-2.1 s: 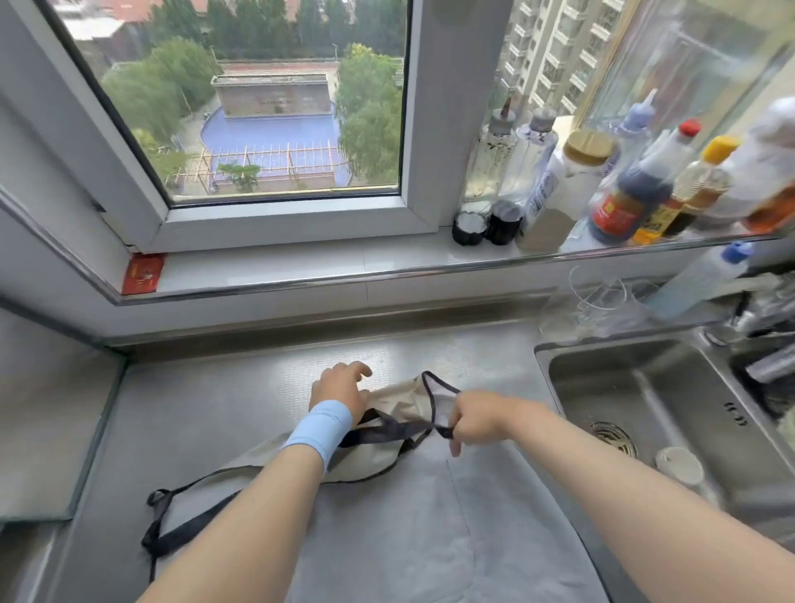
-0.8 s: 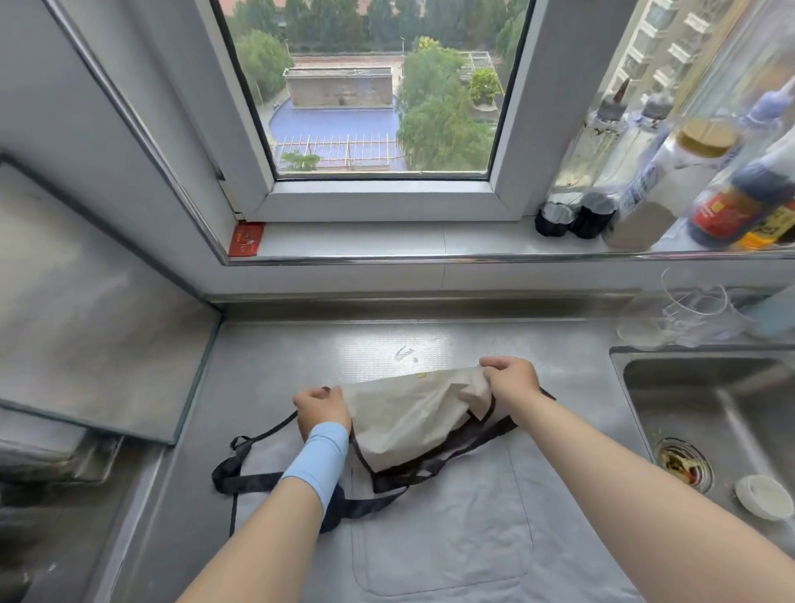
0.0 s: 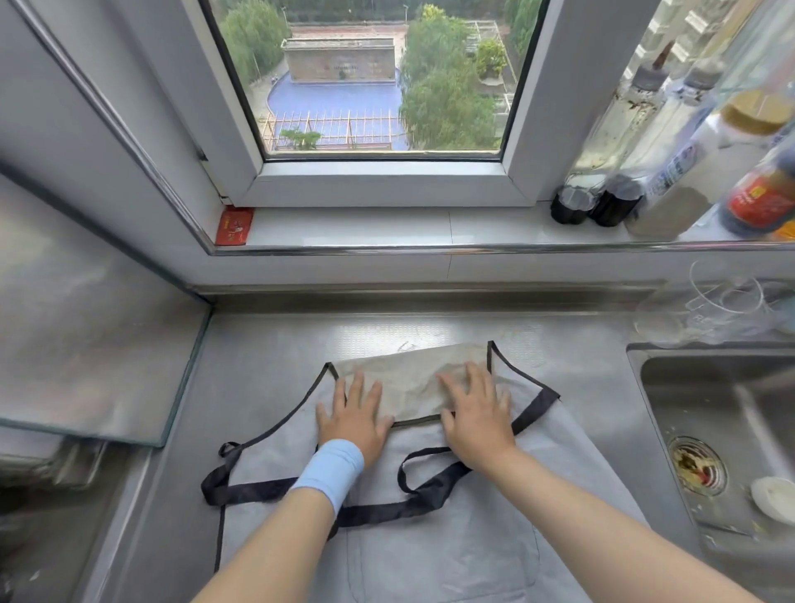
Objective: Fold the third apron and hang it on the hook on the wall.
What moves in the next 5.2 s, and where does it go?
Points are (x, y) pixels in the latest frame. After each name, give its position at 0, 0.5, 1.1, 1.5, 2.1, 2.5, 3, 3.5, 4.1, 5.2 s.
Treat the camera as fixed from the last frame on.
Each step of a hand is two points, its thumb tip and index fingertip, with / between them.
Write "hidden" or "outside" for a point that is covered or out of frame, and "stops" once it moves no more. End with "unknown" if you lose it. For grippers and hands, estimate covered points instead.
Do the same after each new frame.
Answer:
beige apron with black trim and straps: (422, 510) (428, 484) (442, 465) (427, 475) (409, 520) (412, 542) outside (504, 552) (471, 460) (437, 462)
left hand: (389, 413)/(379, 381) (385, 403)/(369, 368) (327, 477)/(313, 458) (274, 469)/(274, 433) (211, 534)/(209, 534) outside/(214, 593) outside/(418, 556) (423, 544)/(425, 514) (384, 384)/(394, 377) (349, 430)/(336, 418)
right hand: (445, 410)/(444, 375) (440, 379)/(450, 341) (375, 457)/(382, 432) (374, 475)/(362, 438) (341, 595)/(341, 530) outside/(336, 565) (398, 534)/(412, 544) (492, 525)/(480, 470) (423, 369)/(413, 352) (342, 350)/(327, 339)

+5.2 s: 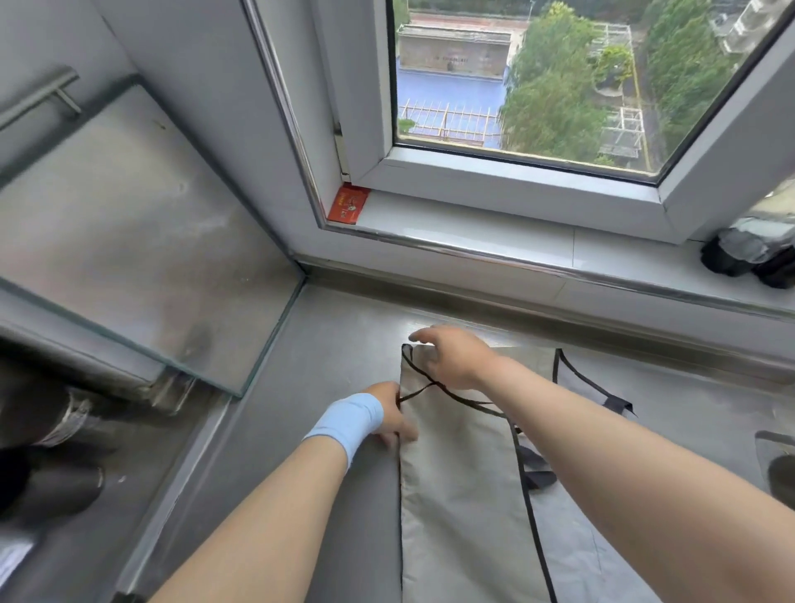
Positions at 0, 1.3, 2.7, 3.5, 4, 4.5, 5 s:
beige apron with black trim and straps: (503, 497) (502, 475) (513, 523) (548, 562) (530, 543) (525, 564) outside
left hand: (416, 435)/(403, 418) (420, 356)/(419, 348) (473, 506)/(449, 448) (566, 599)/(540, 529) (528, 548)/(522, 486) outside/(563, 562) (488, 587)/(479, 582)
right hand: (424, 352)/(410, 336) (464, 326)/(465, 334) (505, 460)/(492, 428) outside/(736, 599) outside/(700, 587) outside outside

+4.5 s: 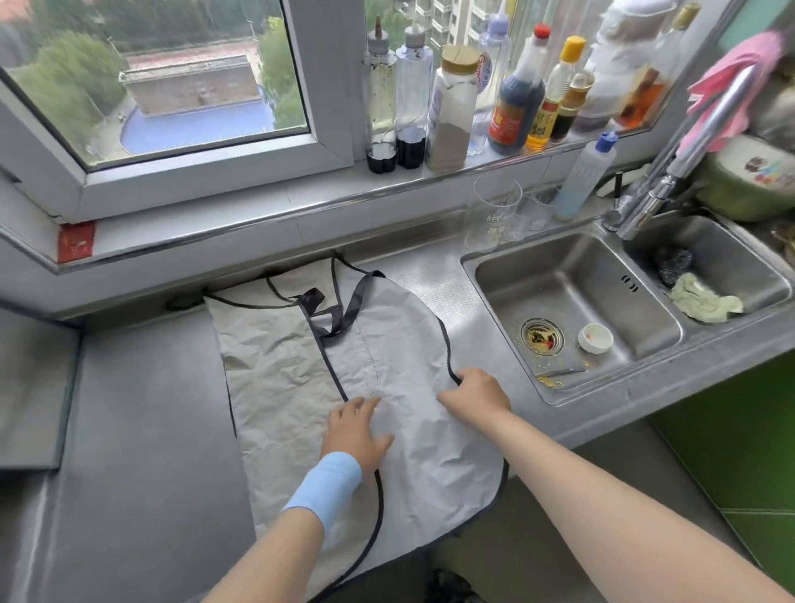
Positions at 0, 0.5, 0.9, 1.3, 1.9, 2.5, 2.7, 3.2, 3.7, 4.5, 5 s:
beige apron with black trim and straps: (348, 410) (293, 458) (284, 453) (298, 442) (284, 408) (273, 401) (277, 395) (290, 376) (271, 372) (266, 382) (257, 405)
left hand: (391, 433)/(378, 396) (295, 423)/(307, 434) (239, 476)/(240, 452) (276, 409)/(275, 403) (230, 343)/(235, 342) (174, 353)/(179, 332) (250, 311)/(255, 290) (289, 300)/(293, 285) (261, 264)/(263, 266) (262, 373)/(241, 336) (235, 400)/(197, 383)
right hand: (446, 394)/(451, 396) (269, 456)/(278, 467) (322, 486)/(314, 479) (320, 364)/(316, 340) (250, 348)/(244, 354) (274, 325)/(262, 329) (308, 310)/(297, 294) (311, 282)/(320, 271) (283, 285)/(272, 278) (260, 297)/(258, 267) (233, 340)/(242, 311)

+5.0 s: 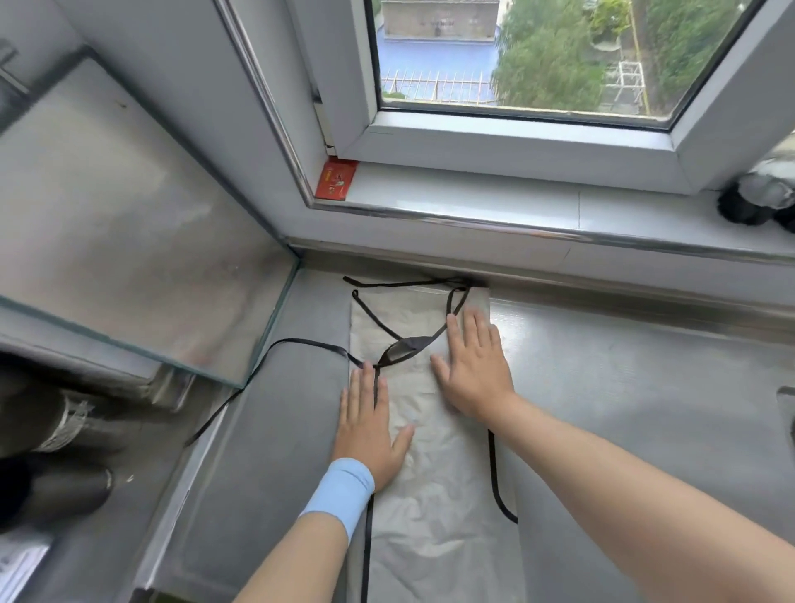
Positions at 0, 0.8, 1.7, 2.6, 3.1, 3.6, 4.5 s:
beige apron with black trim and straps: (429, 441) (433, 478) (431, 560) outside (434, 540) (424, 506) (424, 532)
left hand: (409, 422)/(378, 376) (420, 602)/(419, 530) outside outside (421, 578)/(429, 529) (404, 571)/(395, 508) outside
right hand: (434, 355)/(451, 318) (439, 516)/(449, 460) outside outside (496, 515)/(467, 463) (454, 579)/(449, 511) outside

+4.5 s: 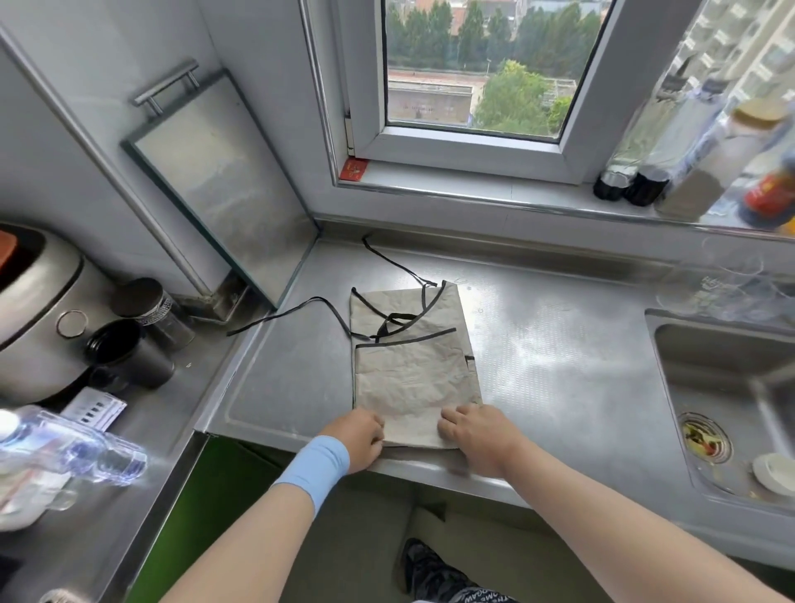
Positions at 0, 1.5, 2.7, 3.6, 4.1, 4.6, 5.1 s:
beige apron with black trim and straps: (412, 369) (407, 358) (408, 353) stops
left hand: (381, 440)/(378, 443) (408, 372)/(396, 348) (401, 344)/(400, 316) (377, 375)/(381, 366) (367, 370)/(362, 376) (366, 367)/(377, 350) (377, 412)/(382, 382)
right hand: (464, 443)/(448, 425) (423, 334)/(431, 304) (457, 284)/(455, 270) (428, 392)/(427, 368) (449, 361)/(457, 366) (449, 358)/(441, 345) (433, 381)/(433, 367)

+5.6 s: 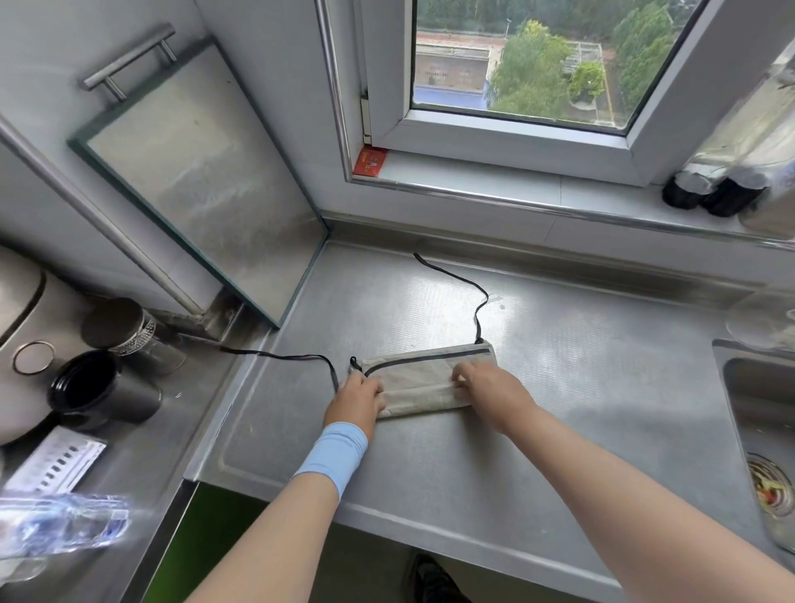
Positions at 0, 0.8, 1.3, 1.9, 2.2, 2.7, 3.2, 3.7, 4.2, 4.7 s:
beige apron with black trim and straps: (422, 382) (421, 375) (422, 372) (419, 363) (422, 360) (422, 357) (405, 351) (388, 293) (352, 257) (343, 206)
left hand: (380, 396)/(378, 391) (392, 382)/(393, 380) (391, 388)/(399, 377) (383, 363)/(385, 349) (391, 375)/(412, 360) (402, 363)/(414, 347) (385, 363)/(404, 355) (374, 315)/(392, 307) (337, 282)/(356, 249) (337, 206)/(348, 228)
right hand: (463, 384)/(458, 376) (459, 374)/(459, 377) (461, 373)/(451, 373) (459, 346)/(443, 337) (443, 353)/(425, 349) (442, 358)/(432, 346) (433, 328)/(420, 323) (414, 279)/(400, 263) (370, 237)/(364, 233) (365, 188)/(352, 160)

